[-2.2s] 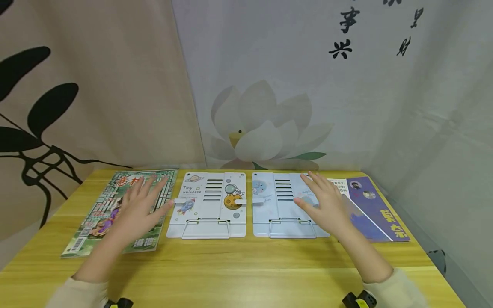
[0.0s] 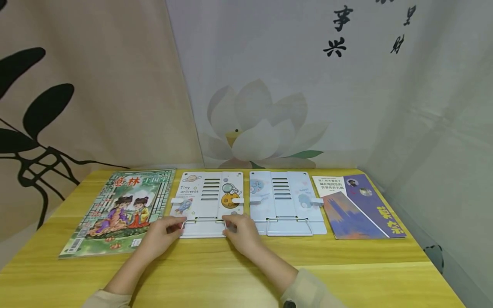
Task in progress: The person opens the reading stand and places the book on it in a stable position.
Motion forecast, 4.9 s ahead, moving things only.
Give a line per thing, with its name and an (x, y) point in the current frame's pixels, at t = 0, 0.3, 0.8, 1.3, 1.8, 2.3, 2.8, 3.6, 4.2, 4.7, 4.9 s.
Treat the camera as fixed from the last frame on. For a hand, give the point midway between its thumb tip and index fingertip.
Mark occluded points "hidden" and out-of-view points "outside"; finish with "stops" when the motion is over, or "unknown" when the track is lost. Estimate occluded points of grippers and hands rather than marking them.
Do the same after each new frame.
left hand: (180, 224) (181, 224) (182, 226) (182, 228) (179, 216) (175, 188) (174, 185) (177, 187) (174, 178) (169, 172) (166, 172)
right hand: (218, 224) (219, 224) (220, 225) (220, 225) (227, 211) (241, 187) (239, 185) (235, 186) (235, 179) (235, 174) (235, 173)

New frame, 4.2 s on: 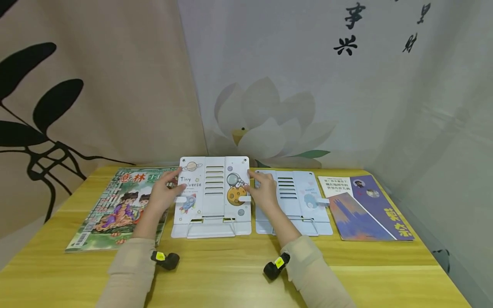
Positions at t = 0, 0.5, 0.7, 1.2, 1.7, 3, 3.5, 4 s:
white reading stand with space cartoons: (213, 196) (212, 192) (212, 192) (210, 196) (209, 197) (203, 199) (202, 200) (197, 195)
left hand: (180, 175) (175, 170) (172, 169) (165, 176) (163, 176) (176, 153) (187, 153) (190, 156)
right hand: (241, 177) (241, 173) (240, 172) (237, 171) (237, 170) (231, 192) (211, 202) (196, 200)

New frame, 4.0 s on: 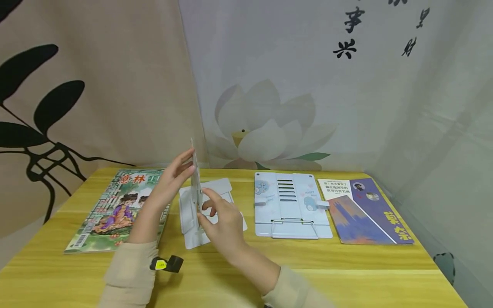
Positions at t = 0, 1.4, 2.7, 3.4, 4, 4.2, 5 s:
white reading stand with space cartoons: (196, 197) (188, 196) (189, 197) (201, 200) (206, 200) (206, 199) (208, 196)
left hand: (189, 158) (185, 163) (190, 163) (210, 168) (216, 170) (215, 168) (209, 148)
right hand: (195, 201) (218, 217) (219, 218) (219, 217) (219, 217) (220, 214) (213, 216)

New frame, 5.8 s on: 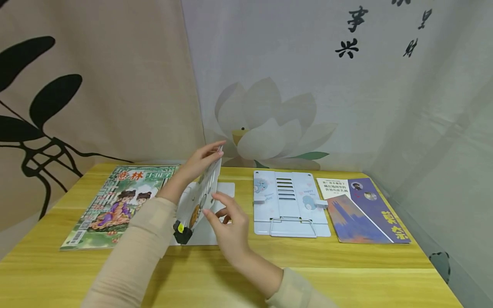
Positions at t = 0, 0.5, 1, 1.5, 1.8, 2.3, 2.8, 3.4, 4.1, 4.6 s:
left hand: (219, 147) (215, 147) (201, 149) (185, 155) (177, 158) (174, 160) (175, 156) (176, 154) (169, 158) (149, 171)
right hand: (204, 202) (211, 201) (231, 194) (239, 181) (241, 173) (243, 165) (243, 158) (242, 155) (236, 166) (214, 185)

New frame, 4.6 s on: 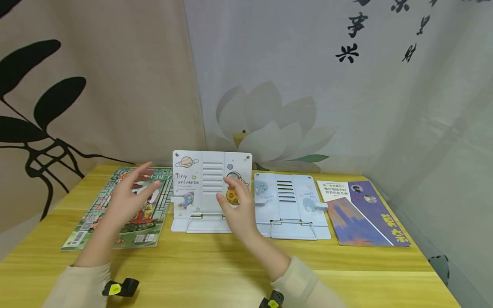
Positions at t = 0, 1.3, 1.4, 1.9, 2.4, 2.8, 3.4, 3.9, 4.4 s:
green magazine with two girls on the cover: (136, 219) (136, 219) (136, 219) (136, 219) (126, 209) (125, 212) (118, 212) (111, 209) (110, 208)
left hand: (152, 172) (87, 202) (86, 203) (83, 208) (85, 209) (89, 213) (80, 211) (67, 215) (61, 214)
right hand: (215, 187) (168, 225) (166, 226) (159, 229) (152, 228) (152, 231) (149, 234) (144, 235) (146, 231)

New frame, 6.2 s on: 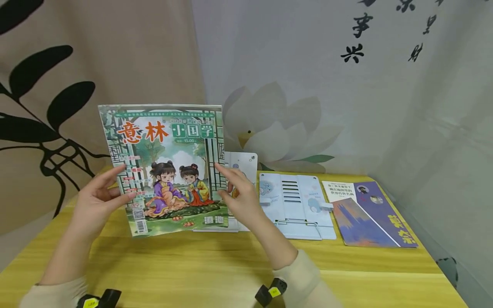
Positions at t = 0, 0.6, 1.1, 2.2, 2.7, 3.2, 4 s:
green magazine with two girls on the cover: (170, 174) (196, 151) (196, 150) (205, 154) (207, 168) (205, 177) (207, 182)
left hand: (126, 178) (152, 158) (153, 155) (164, 158) (168, 166) (169, 172) (166, 163)
right hand: (212, 178) (235, 161) (234, 160) (239, 166) (237, 174) (234, 180) (249, 180)

